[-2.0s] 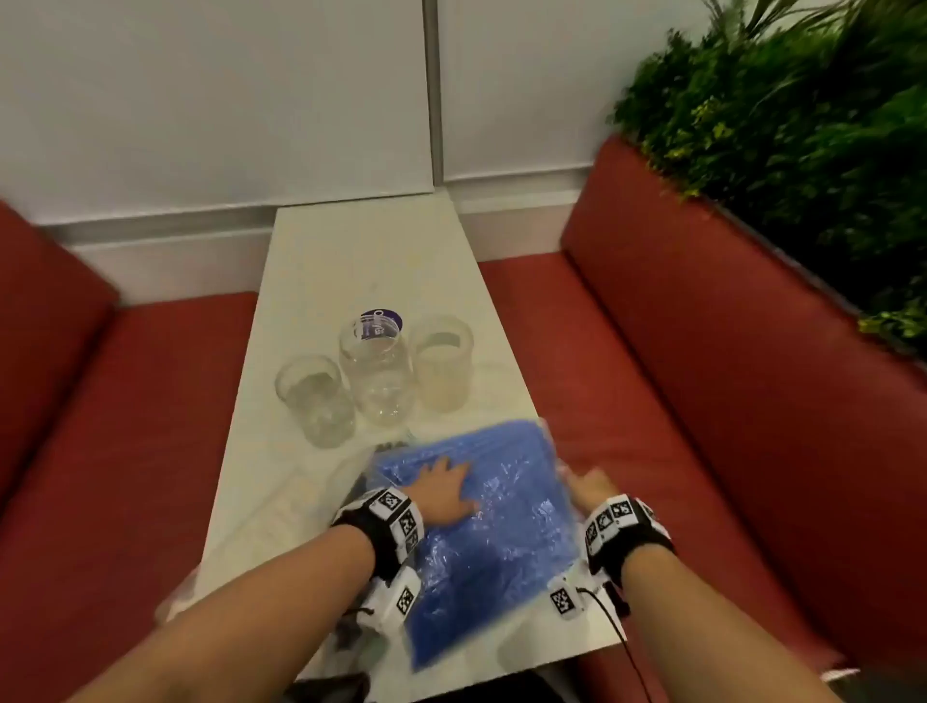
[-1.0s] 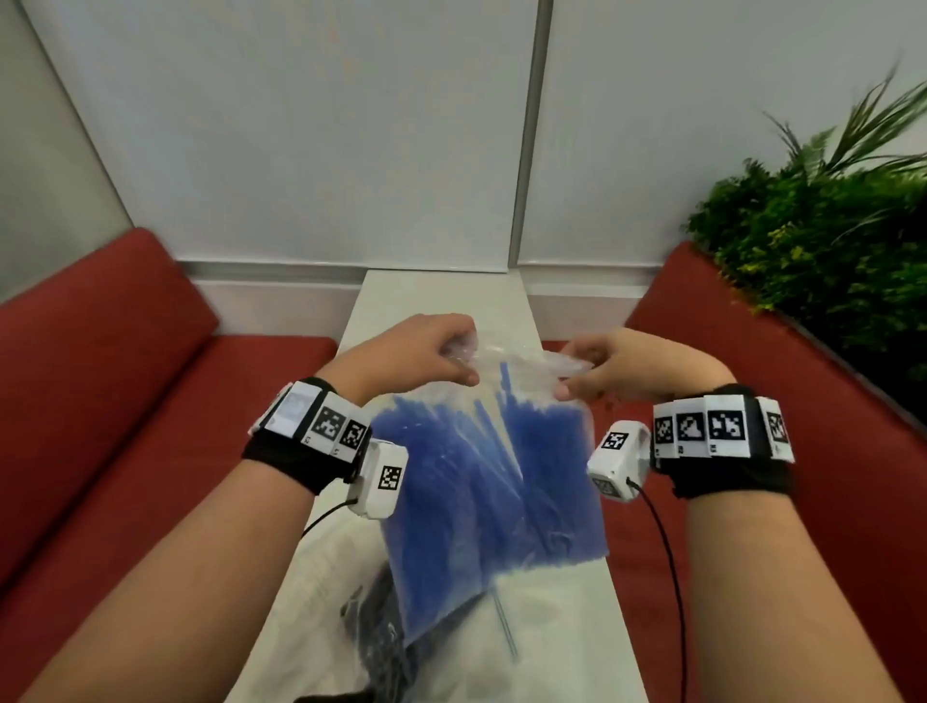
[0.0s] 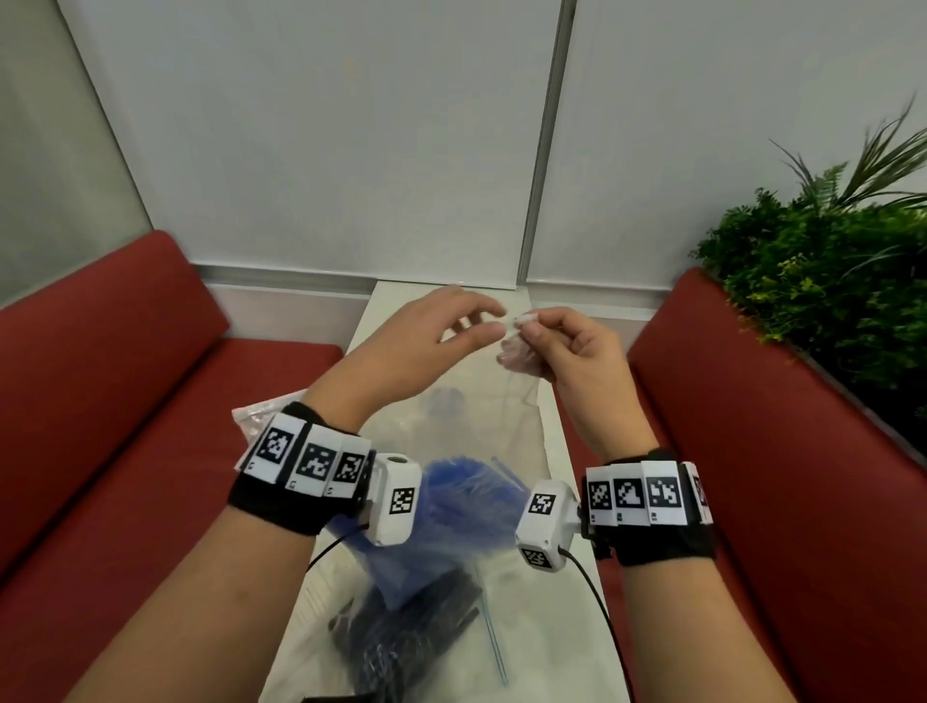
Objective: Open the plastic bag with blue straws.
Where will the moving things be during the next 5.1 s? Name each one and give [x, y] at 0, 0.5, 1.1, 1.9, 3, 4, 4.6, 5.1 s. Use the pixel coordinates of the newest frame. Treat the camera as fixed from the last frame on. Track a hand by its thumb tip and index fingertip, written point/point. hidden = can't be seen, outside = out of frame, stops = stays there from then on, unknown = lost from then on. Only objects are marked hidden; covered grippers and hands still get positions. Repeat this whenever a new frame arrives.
clear plastic bag of blue straws: [442, 478] [466, 480] [496, 446] [485, 527] [481, 562] [511, 562] [551, 547] [570, 553]
left hand: [504, 328]/[503, 316] [502, 331]/[503, 341] [393, 337]/[393, 349] [515, 451]/[497, 412] [435, 554]/[440, 552] [503, 548]/[491, 546] [527, 466]/[539, 506] [540, 491]/[539, 521]
right hand: [530, 327]/[520, 325] [561, 330]/[554, 327] [631, 349]/[627, 360] [535, 451]/[523, 455] [530, 500]/[518, 505] [595, 513]/[588, 488] [586, 515]/[575, 531] [624, 511]/[619, 556]

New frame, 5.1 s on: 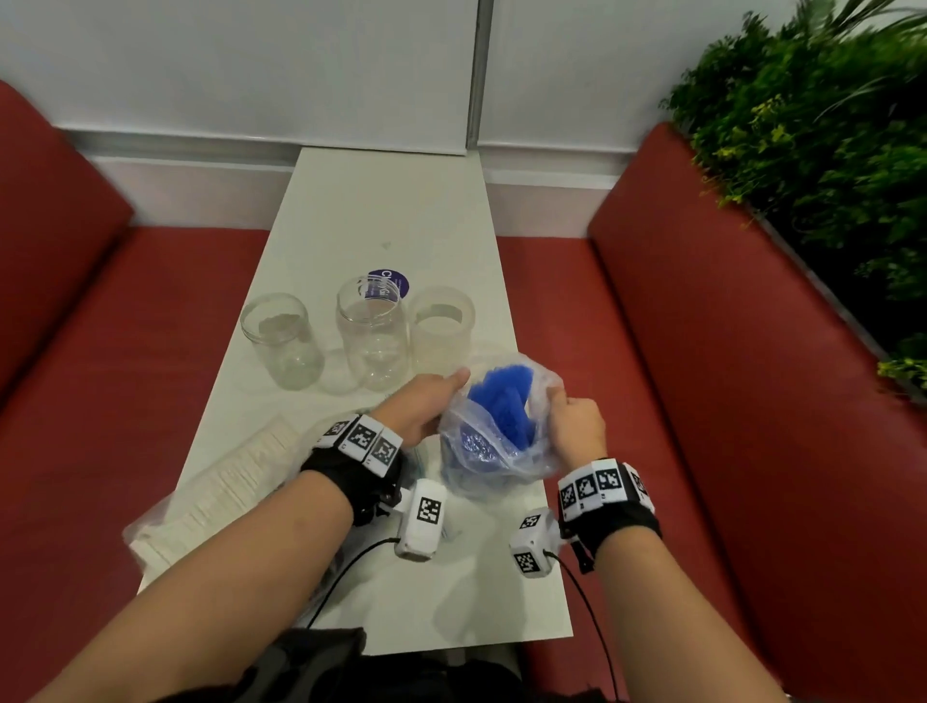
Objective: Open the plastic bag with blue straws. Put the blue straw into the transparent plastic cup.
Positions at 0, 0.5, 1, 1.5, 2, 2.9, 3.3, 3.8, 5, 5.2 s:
clear plastic bag of blue straws: [498, 426] [490, 430] [480, 438] [456, 441] [463, 442] [423, 445] [396, 464] [402, 469] [408, 483] [408, 483]
bunch of blue straws: hidden hidden hidden hidden hidden hidden hidden hidden [367, 363] [365, 292]
left hand: [467, 368]/[469, 398] [459, 448]/[468, 447] [427, 399]/[433, 414] [436, 372]/[438, 401] [423, 374]/[419, 393] [381, 435]/[393, 421] [312, 421]/[350, 436] [317, 434]/[336, 436] [333, 373]/[354, 371] [339, 348]/[365, 359]
right hand: [554, 383]/[547, 425] [539, 417]/[512, 407] [514, 426]/[490, 412] [510, 383]/[483, 390] [524, 403]/[512, 400] [470, 408]/[445, 363] [445, 435]/[419, 388] [407, 447]/[390, 433] [354, 321]/[342, 318] [372, 235]/[362, 226]

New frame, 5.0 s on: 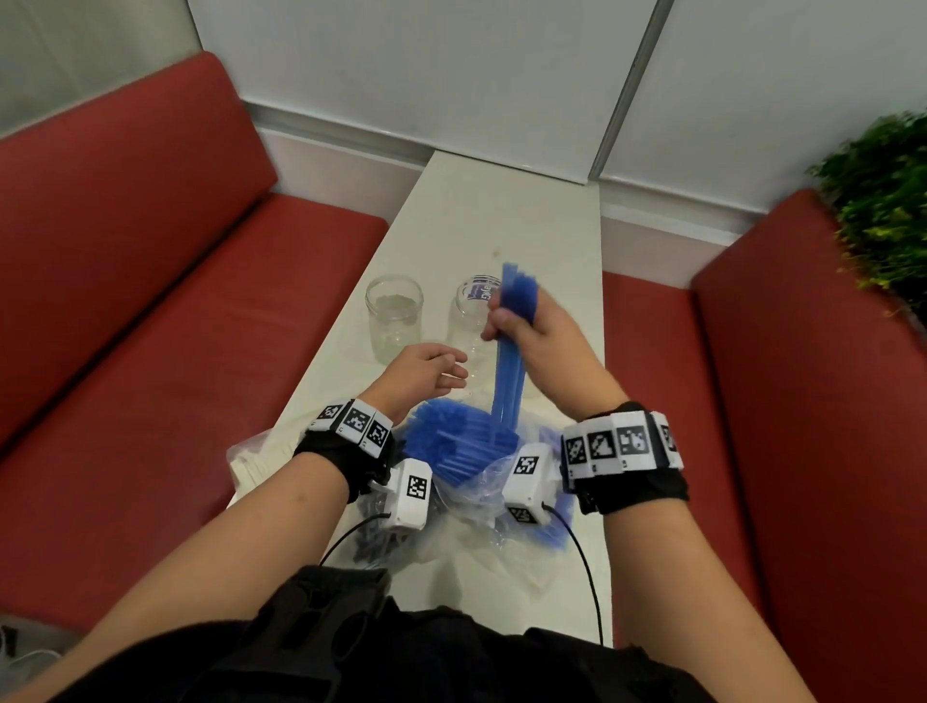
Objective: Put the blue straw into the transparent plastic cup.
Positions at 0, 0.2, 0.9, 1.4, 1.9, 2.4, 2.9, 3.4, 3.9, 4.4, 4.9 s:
bunch of blue straws: [511, 352] [544, 286] [552, 302] [545, 296] [527, 316] [583, 246] [542, 334] stops
bunch of blue straws: hidden hidden hidden hidden hidden hidden hidden hidden hidden [534, 331] [552, 252]
left hand: [449, 357]/[467, 360] [461, 336]/[479, 351] [520, 380]/[512, 393] [503, 364]/[509, 369] [488, 365]/[487, 375] [464, 339]/[473, 361] [480, 435]/[492, 421] [473, 417]/[479, 418] [463, 395]/[448, 398] [499, 255]/[507, 267] [512, 323]/[539, 343]
right hand: [498, 313]/[492, 308] [549, 237]/[545, 228] [520, 248]/[543, 263] [529, 228]/[530, 270] [507, 269]/[516, 290] [583, 237]/[582, 237] [535, 317]/[547, 317] [572, 308]/[577, 300] [469, 434]/[472, 395] [506, 301]/[512, 327] [516, 209]/[528, 227]

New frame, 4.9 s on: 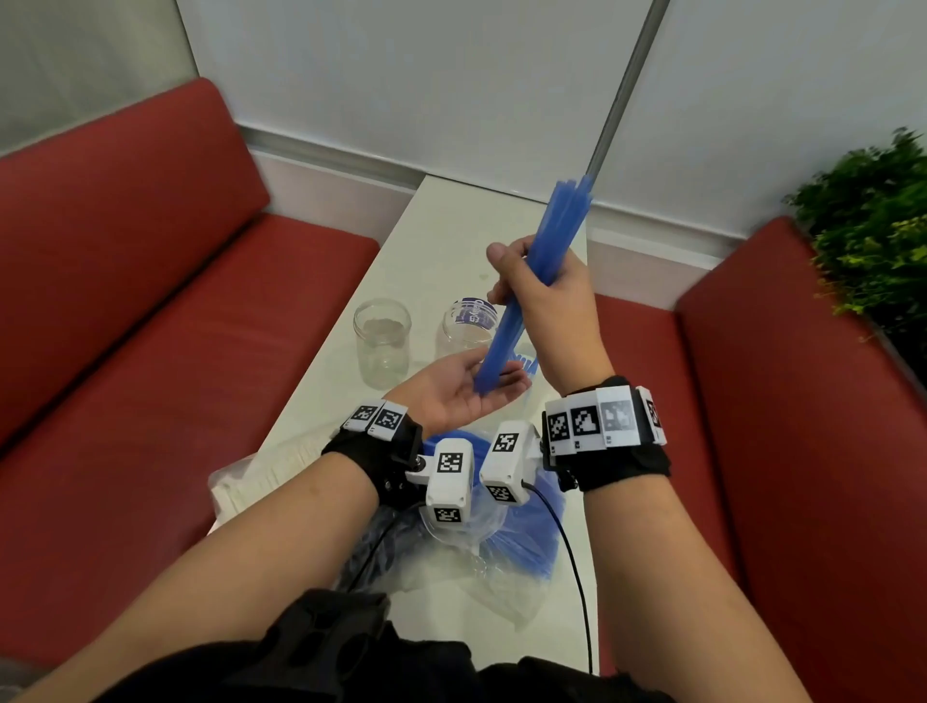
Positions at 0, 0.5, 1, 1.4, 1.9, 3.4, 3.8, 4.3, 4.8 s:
bunch of blue straws: [533, 286] [528, 301] [538, 313] [538, 308] [585, 268] hidden hidden hidden hidden
bunch of blue straws: hidden hidden hidden hidden hidden hidden [499, 364] [564, 284] [551, 288]
left hand: [496, 352]/[522, 372] [510, 368]/[507, 385] [508, 372]/[504, 386] [484, 348]/[486, 361] [474, 370]/[475, 390] [490, 354]/[488, 357] [582, 285]/[545, 326] [486, 312]/[505, 356] [504, 356]/[499, 373]
right hand: [496, 247]/[509, 263] [492, 247]/[501, 252] [508, 261]/[515, 262] [506, 284]/[513, 306] [575, 261]/[572, 264] [469, 406]/[477, 421] [463, 355]/[483, 385] [521, 242]/[547, 284] [498, 256]/[527, 300]

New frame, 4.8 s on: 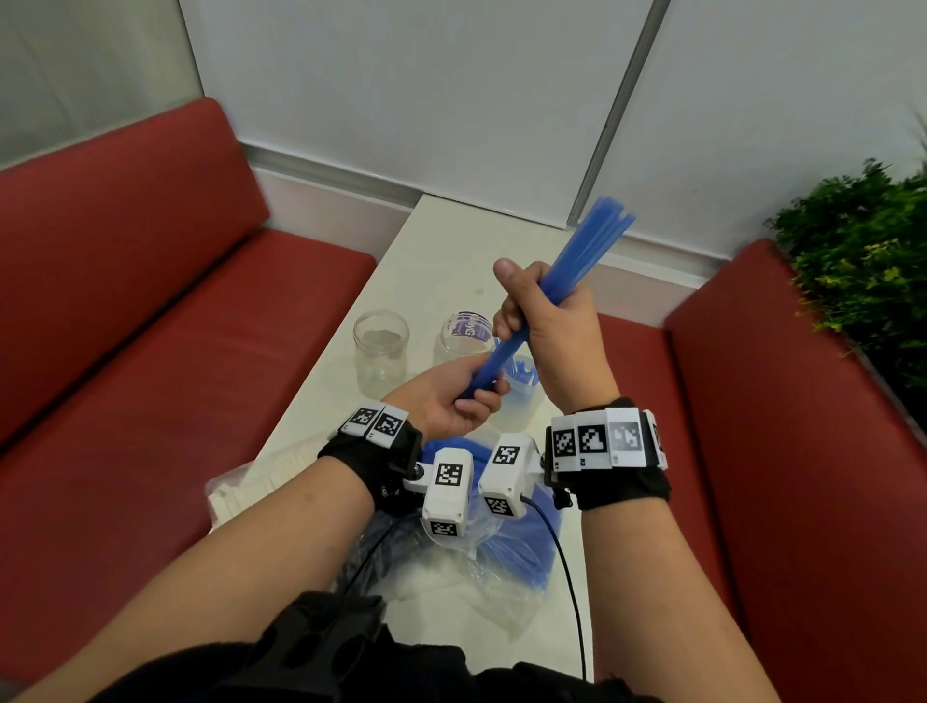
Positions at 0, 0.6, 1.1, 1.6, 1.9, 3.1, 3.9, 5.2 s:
bunch of blue straws: [547, 297] [547, 305] [567, 292] [512, 362] hidden hidden hidden hidden
bunch of blue straws: hidden hidden hidden hidden hidden [495, 385] [559, 280] [527, 309]
left hand: [501, 363]/[497, 378] [466, 350]/[464, 358] [458, 375]/[463, 386] [475, 475]/[467, 451] [461, 446]/[465, 451] [559, 347]/[526, 367] [499, 335]/[524, 351] [482, 358]/[481, 363]
right hand: [499, 266]/[526, 307] [512, 285]/[519, 304] [561, 275]/[560, 281] [507, 346]/[517, 321] [497, 376]/[516, 339] [467, 378]/[470, 393] [529, 233]/[538, 261] [504, 270]/[513, 293]

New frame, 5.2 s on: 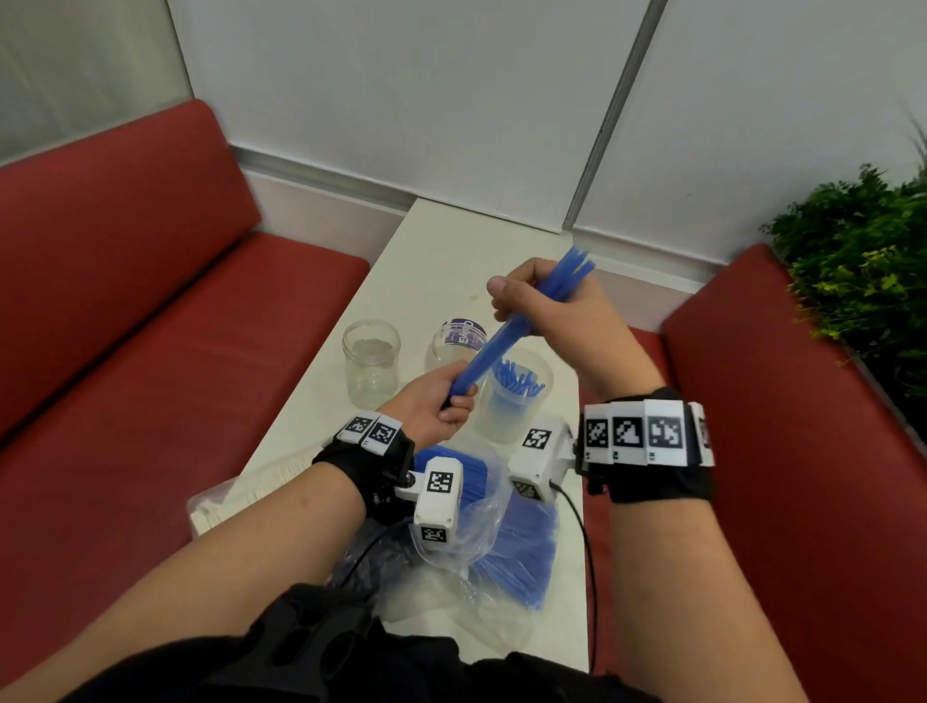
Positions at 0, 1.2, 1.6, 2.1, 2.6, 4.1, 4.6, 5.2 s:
bunch of blue straws: [520, 323] [505, 378] hidden hidden hidden hidden hidden hidden
bunch of blue straws: hidden hidden hidden hidden hidden [529, 362] [540, 361] [510, 379]
left hand: [474, 372]/[473, 377] [461, 477]/[469, 462] [457, 463]/[461, 469] [466, 430]/[458, 427] [563, 378]/[537, 394] [462, 387]/[469, 405] [474, 467]/[460, 471] [451, 458]/[454, 466]
right hand: [494, 285]/[504, 309] [512, 369]/[524, 347] [515, 400]/[522, 352] [464, 473]/[454, 443] [468, 406]/[461, 409] [515, 360]/[513, 362] [526, 350]/[538, 343] [540, 362]/[535, 349]

